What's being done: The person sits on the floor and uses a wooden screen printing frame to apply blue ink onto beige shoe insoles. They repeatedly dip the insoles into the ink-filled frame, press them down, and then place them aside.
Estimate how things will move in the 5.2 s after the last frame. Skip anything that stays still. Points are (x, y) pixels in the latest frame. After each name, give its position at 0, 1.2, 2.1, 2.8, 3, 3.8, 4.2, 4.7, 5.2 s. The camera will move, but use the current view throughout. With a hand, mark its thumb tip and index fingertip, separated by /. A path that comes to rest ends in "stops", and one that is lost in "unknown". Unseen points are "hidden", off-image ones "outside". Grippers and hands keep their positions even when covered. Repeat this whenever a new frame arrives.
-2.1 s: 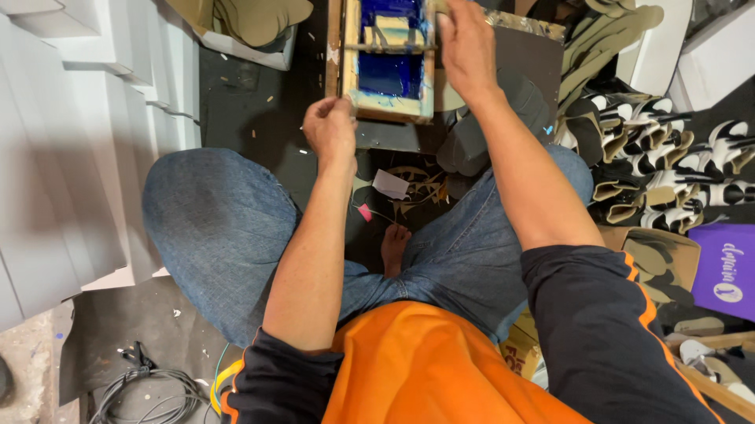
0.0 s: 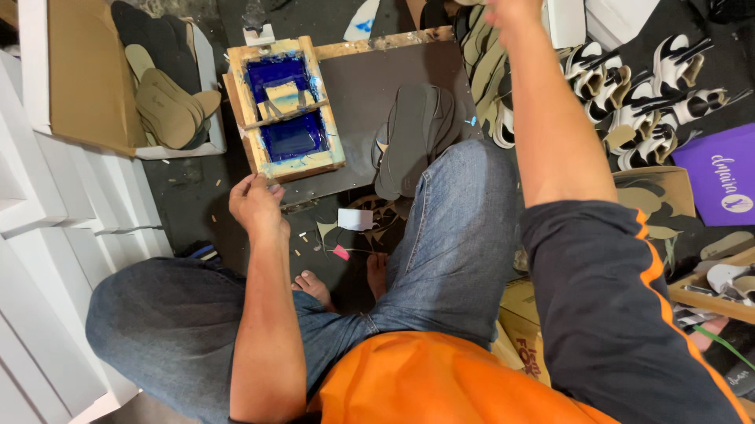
wooden squeegee: (284, 104) (284, 104) (284, 104) (284, 104) (284, 104) (280, 114) (269, 96) (284, 142) (298, 139)
beige insole: hidden (416, 71) (356, 130) (359, 126) (359, 127) (355, 135) stops
left hand: (262, 174)/(254, 176) (257, 162)/(257, 166) (254, 161)/(256, 162) (252, 160)/(255, 160) (253, 160)/(255, 161) (277, 176)/(272, 180) stops

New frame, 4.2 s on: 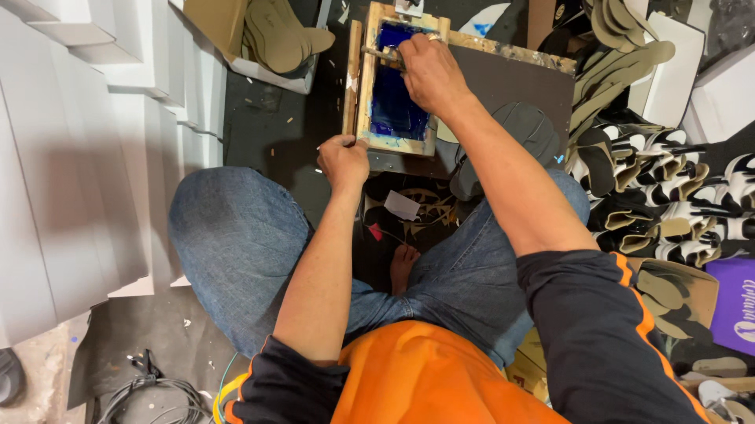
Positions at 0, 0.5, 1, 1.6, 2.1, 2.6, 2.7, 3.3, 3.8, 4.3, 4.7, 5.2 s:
wooden screen printing frame: (401, 80) (402, 81) (401, 82) (401, 82) (405, 74) (412, 68) (409, 69) (412, 68) (414, 65) (411, 68) (414, 71) (411, 89)
wooden squeegee: (396, 57) (400, 105) (405, 107) (407, 65) (408, 55) (408, 55) (408, 55) (408, 55) (408, 55) (408, 55) (408, 55) hidden
beige insole: (446, 130) (446, 130) (446, 130) (446, 130) (446, 130) (469, 117) (481, 107) (591, 51) hidden hidden hidden hidden
beige insole: hidden hidden hidden hidden hidden hidden hidden hidden hidden hidden (585, 122) (491, 131)
left hand: (365, 138)/(359, 140) (366, 137)/(359, 138) (366, 138)/(356, 139) (366, 138)/(361, 149) (362, 120)/(356, 123) (361, 112)/(355, 117) (360, 112)/(355, 116) (361, 116)/(357, 119) (364, 112)/(360, 118) (363, 112)/(357, 117) (370, 109)/(361, 112) (372, 107)/(361, 105)
right hand: (408, 74)/(407, 57) (408, 97)/(388, 100) (410, 98)/(397, 114) (432, 71)/(407, 60) (451, 66)/(458, 47) (473, 110)/(477, 107) (501, 100)/(497, 102) (608, 76)/(608, 70) (555, 96)/(557, 88) (461, 195)/(483, 163) (580, 129)/(580, 118) (500, 125)/(483, 116)

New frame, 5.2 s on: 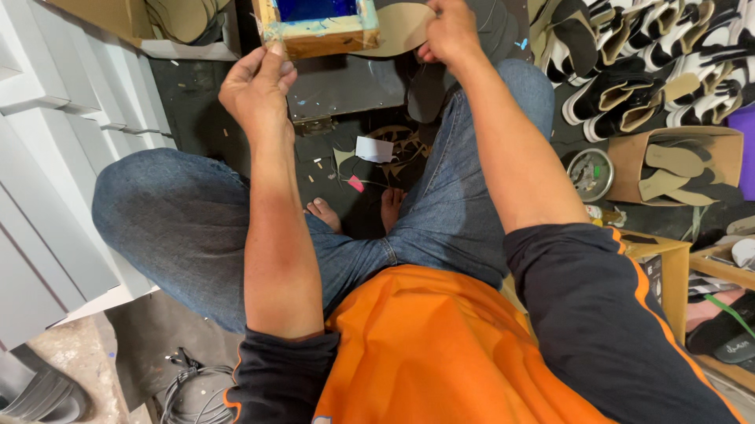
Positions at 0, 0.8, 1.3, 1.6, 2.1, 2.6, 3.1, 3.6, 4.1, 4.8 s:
wooden screen printing frame: (315, 12) (314, 18) (319, 17) (317, 16) (318, 17) (319, 13) (308, 11) outside outside outside
wooden squeegee: hidden hidden outside outside (315, 39) (337, 28) outside outside stops
beige insole: (399, 28) (395, 29) (366, 22) (339, 14) (339, 14) (339, 14) (339, 14) (374, 24) (391, 14) outside
left hand: (276, 47)/(269, 49) (275, 50)/(267, 53) (289, 76)/(289, 85) (297, 87)/(295, 96) (298, 87)/(294, 94) (297, 87)/(288, 92) (292, 86)/(294, 97) (280, 57)/(275, 61) (277, 54)/(274, 61) (280, 69)/(276, 75)
right hand: (440, 25)/(418, 21) (428, 12)/(425, 28) (336, 10)/outside outside (326, 19)/(306, 42) (331, 31)/(336, 47) outside (400, 26)/outside (425, 11)/(417, 7) outside

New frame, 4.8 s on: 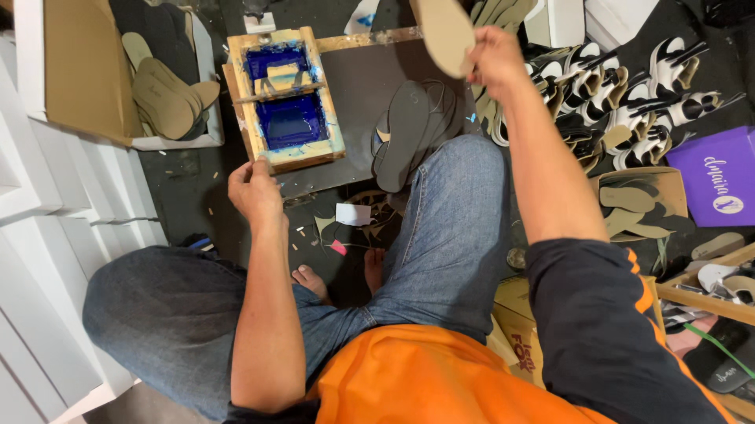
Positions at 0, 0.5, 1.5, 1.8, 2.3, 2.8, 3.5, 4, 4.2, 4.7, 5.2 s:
wooden screen printing frame: (284, 97) (285, 96) (283, 98) (280, 98) (281, 97) (284, 119) (284, 122) (287, 120) (286, 118) (287, 113) (287, 111)
wooden squeegee: (283, 82) (283, 82) (283, 82) (283, 82) (283, 82) hidden hidden hidden hidden (273, 97) (294, 119)
beige insole: hidden hidden (381, 120) (358, 106) (371, 107) (364, 116) (360, 125) (361, 124) (361, 126) (339, 142) (339, 142)
left hand: (259, 159)/(256, 163) (259, 156)/(260, 161) (259, 155)/(256, 159) (254, 154)/(252, 160) (253, 154)/(251, 159) (248, 150)/(251, 152) (247, 150)/(238, 156) (249, 149)/(241, 156) (252, 151)/(243, 157) (271, 172)/(268, 175) (274, 171)/(267, 173)
right hand: (474, 54)/(463, 43) (409, 121)/(409, 105) (417, 119)/(392, 117) (369, 102)/(358, 88) (400, 118)/(412, 75) (368, 98)/(365, 95) (353, 106)/(347, 101) (353, 106)/(351, 102) (355, 100)/(357, 96) (295, 101)/(273, 85) (310, 115)/(312, 132)

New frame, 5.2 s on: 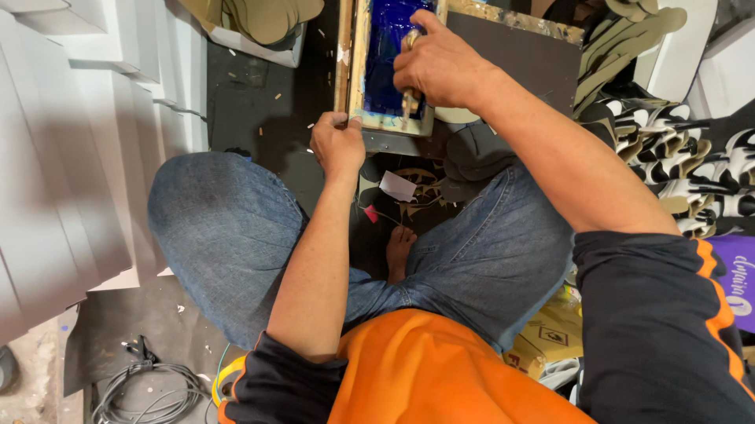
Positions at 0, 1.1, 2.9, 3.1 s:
wooden screen printing frame: (396, 61) (396, 62) (404, 47) (406, 47)
wooden squeegee: (410, 73) (393, 40) (406, 41) (406, 41)
left hand: (357, 118)/(348, 117) (356, 118)/(358, 133) (355, 101)/(351, 112) (358, 101)/(353, 112)
right hand: (424, 75)/(422, 94) (419, 37)/(395, 13) unknown

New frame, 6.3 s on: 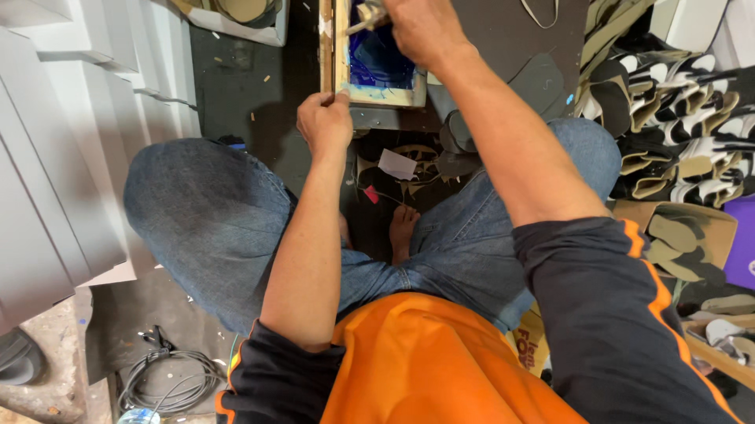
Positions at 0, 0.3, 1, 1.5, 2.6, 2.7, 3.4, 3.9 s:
wooden screen printing frame: (381, 42) (378, 38) (377, 42) (374, 30) (390, 4) (391, 7) (385, 7) (386, 11)
wooden squeegee: (372, 16) (378, 51) (402, 43) (371, 5) outside stops
beige insole: (434, 78) (434, 78) (434, 78) (434, 78) (464, 65) (472, 62) outside hidden
left hand: (345, 90)/(341, 101) (345, 88)/(343, 98) (344, 89)/(341, 101) (341, 89)/(342, 99) (341, 57)/(335, 76) (342, 59)/(335, 77) (337, 70)/(331, 84) (338, 65)/(331, 78)
right hand: (407, 13)/(393, 9) (376, 24)/(373, 39) (412, 42)/(413, 50) (411, 4)/outside (451, 59)/(465, 54) (469, 58)/(478, 50) (631, 14)/(627, 0) (507, 92)/(509, 66)

